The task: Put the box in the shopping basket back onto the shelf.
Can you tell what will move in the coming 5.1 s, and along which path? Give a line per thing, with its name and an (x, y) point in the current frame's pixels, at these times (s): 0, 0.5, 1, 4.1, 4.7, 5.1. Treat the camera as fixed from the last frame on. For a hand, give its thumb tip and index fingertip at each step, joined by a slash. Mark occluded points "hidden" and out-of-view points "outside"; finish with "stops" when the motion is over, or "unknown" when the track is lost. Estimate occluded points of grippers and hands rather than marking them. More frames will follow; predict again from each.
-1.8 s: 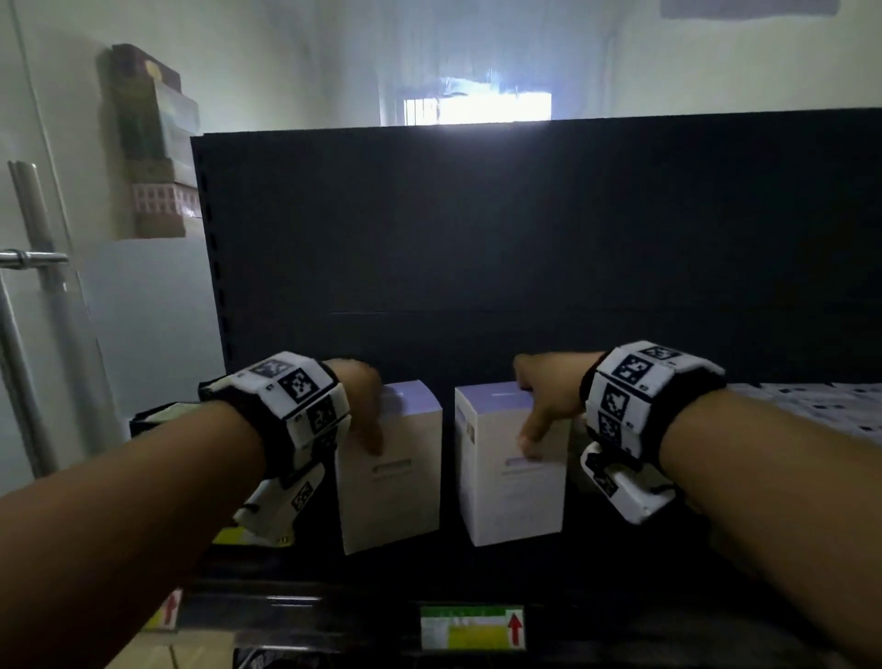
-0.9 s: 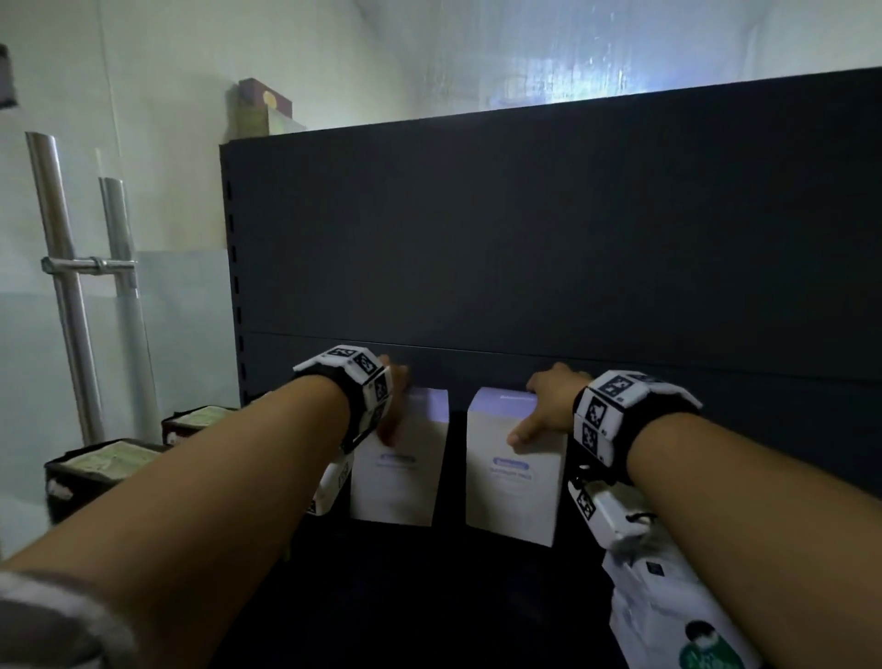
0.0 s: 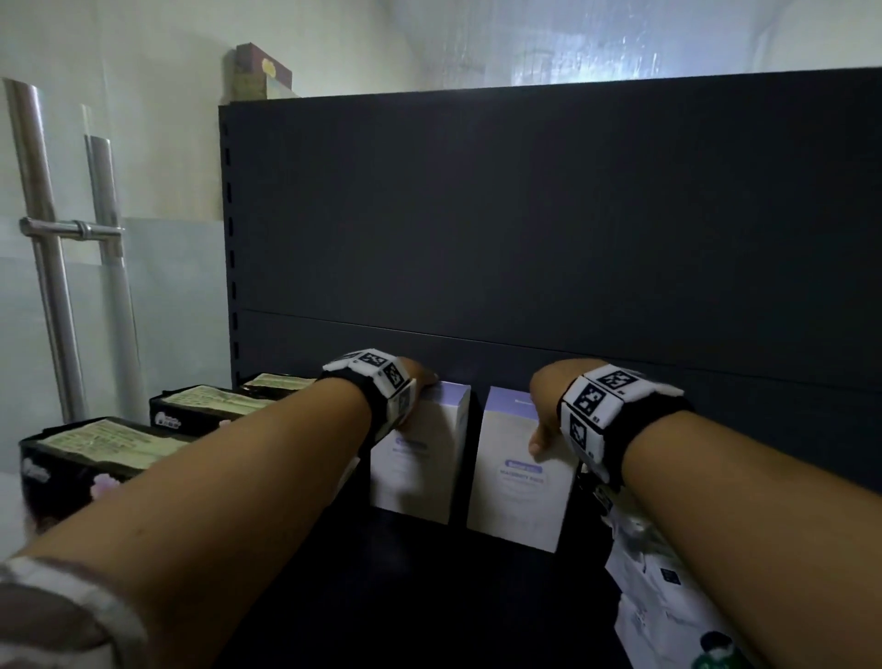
white box with purple top: (419, 452) (432, 450) (432, 413) stops
white box with purple top: (521, 469) (521, 469) (520, 434) stops
left hand: (399, 424)/(430, 382) (427, 423)/(425, 385) (414, 415)/(413, 394) outside outside outside
right hand: (533, 464)/(556, 425) (537, 440)/(547, 418) (507, 464)/(547, 447) outside outside outside

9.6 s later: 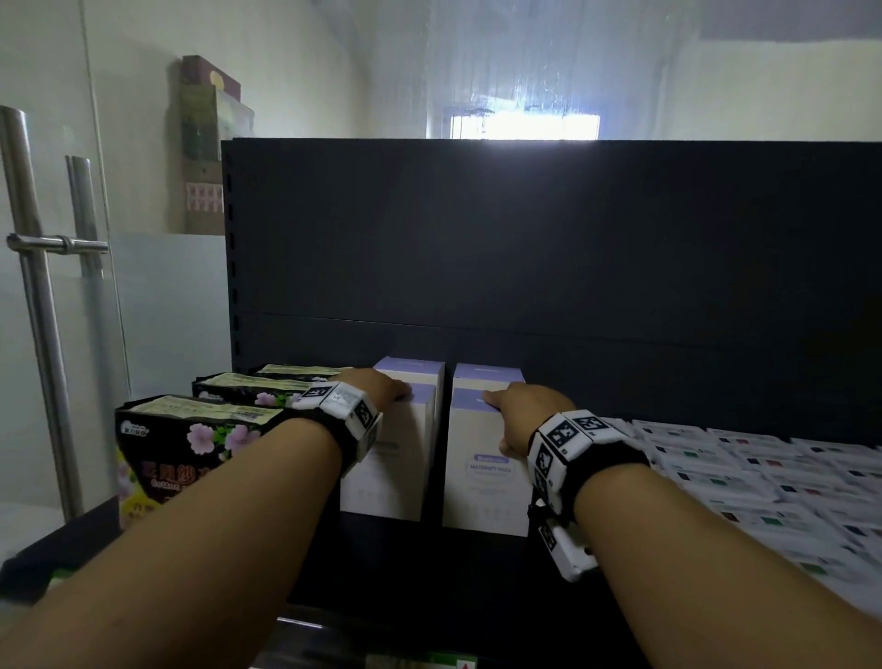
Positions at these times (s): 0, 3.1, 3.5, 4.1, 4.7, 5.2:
white box with purple top: (389, 455) hidden hidden (384, 429) stops
white box with purple top: (488, 463) hidden hidden (497, 448) stops
white soft pack with green logo: hidden hidden outside outside (478, 645) (471, 604)
white soft pack with green logo: hidden hidden outside outside outside (616, 548)

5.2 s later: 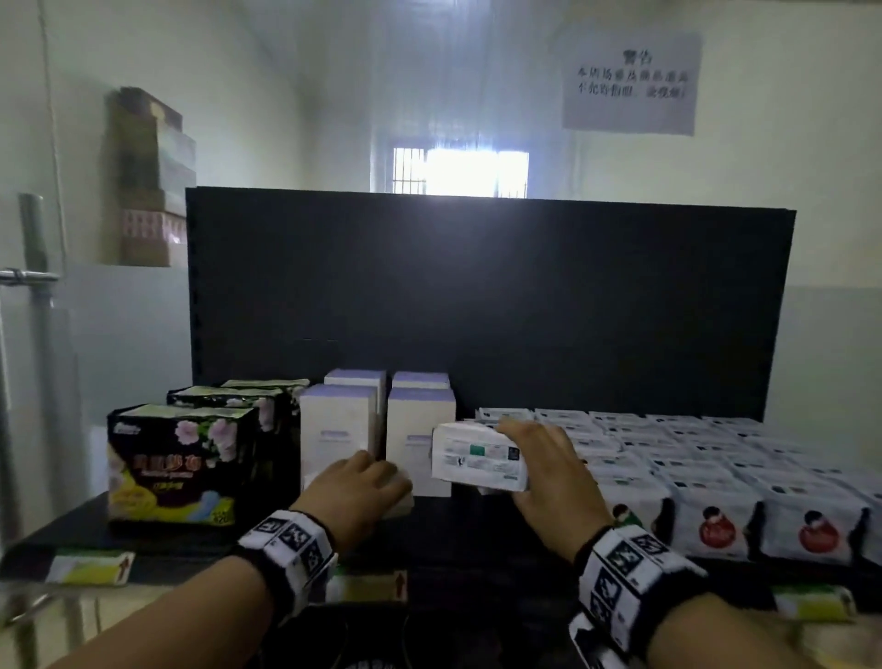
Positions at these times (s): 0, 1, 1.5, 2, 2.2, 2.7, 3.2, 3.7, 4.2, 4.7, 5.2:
white soft pack with green logo: (395, 502) (390, 498) (390, 498) (390, 498) (390, 498) (390, 498) (357, 505) (392, 463) (549, 394) (547, 506) (559, 512)
white soft pack with green logo: (478, 457) (469, 348) (511, 460) (524, 486) (526, 485) (530, 472) stops
left hand: (378, 511)/(409, 477) (480, 343)/(449, 351) (516, 453)/(508, 410) (524, 479)/(524, 447) (517, 475)/(525, 452) (390, 452)/(371, 446) (345, 477)/(309, 487) (400, 444)/(367, 398) (530, 405)/(493, 332) (518, 514)/(525, 462) (530, 507)/(535, 468)
right hand: (519, 488)/(494, 430) (479, 416)/(483, 361) (579, 445)/(587, 425) (620, 534)/(589, 466) (617, 536)/(585, 468) (557, 474)/(593, 469) (380, 479)/(403, 479) (413, 438)/(414, 457) (554, 375)/(534, 409) (600, 508)/(590, 469) (605, 515)/(591, 473)

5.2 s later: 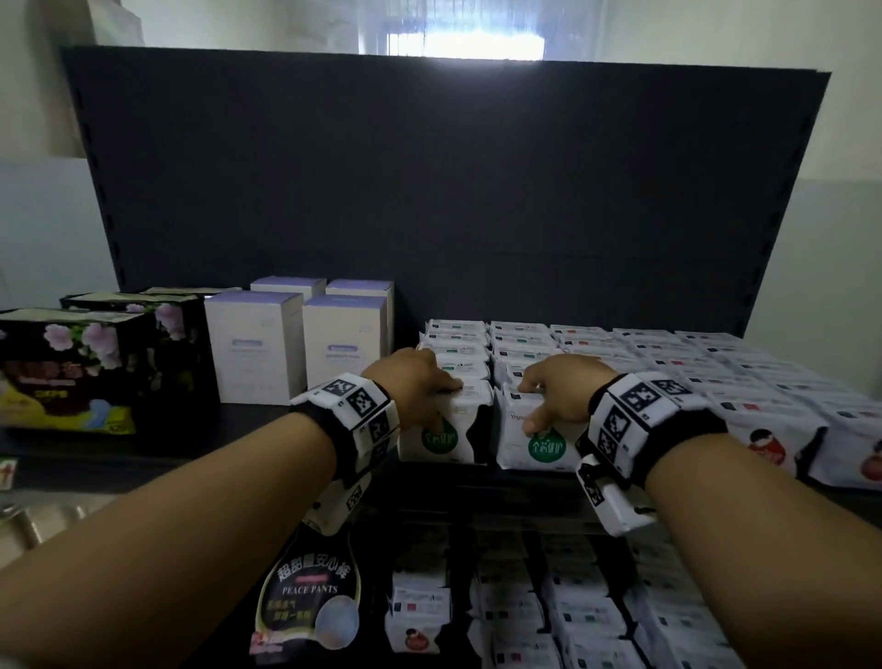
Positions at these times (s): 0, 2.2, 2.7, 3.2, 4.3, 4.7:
white soft pack with green logo: (446, 425) hidden hidden hidden (415, 421) (415, 421)
left hand: (444, 420)/(460, 380) outside unknown
right hand: (523, 429)/(521, 386) outside unknown

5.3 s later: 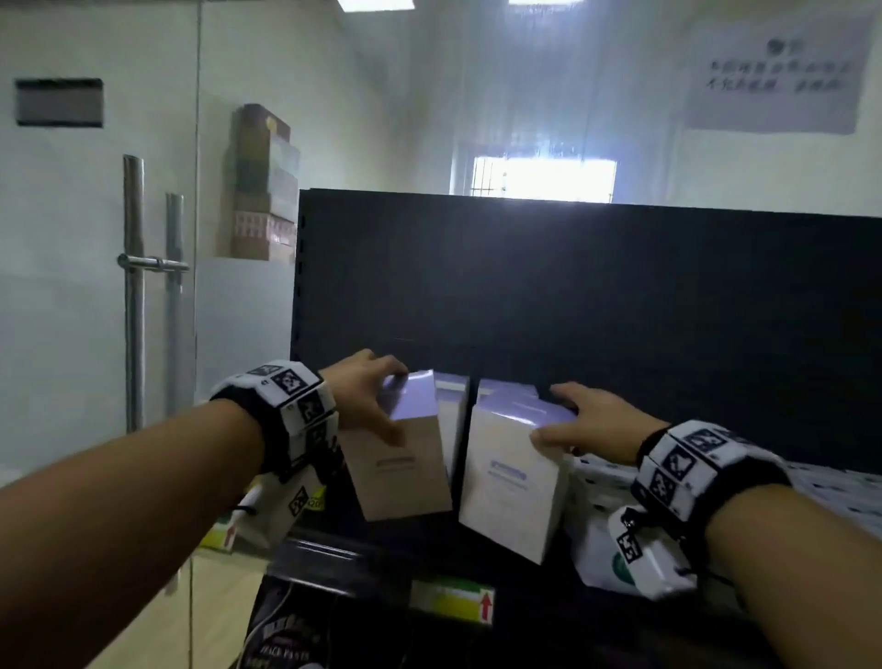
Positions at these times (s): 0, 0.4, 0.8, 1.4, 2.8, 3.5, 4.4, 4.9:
white box with purple top: (397, 450) (412, 462) (414, 467) (400, 471) (390, 442) stops
white box with purple top: (514, 477) (521, 486) (516, 486) (512, 486) (489, 454) stops
black and yellow floral pack: (267, 426) (267, 426) (267, 426) (267, 426) (273, 448) (277, 453) (249, 400) (249, 400)
left hand: (408, 439)/(410, 374) (420, 451)/(424, 396) (425, 452)/(435, 399) (410, 439)/(430, 402) (229, 417)/(247, 388) (223, 416)/(250, 395) (405, 394)/(404, 376) (431, 369)/(424, 402)
right hand: (528, 437)/(548, 390) (533, 448)/(536, 404) (531, 464)/(533, 419) (537, 462)/(523, 414) (299, 410)/(310, 386) (317, 414)/(316, 410) (523, 374)/(536, 391) (503, 380)/(522, 408)

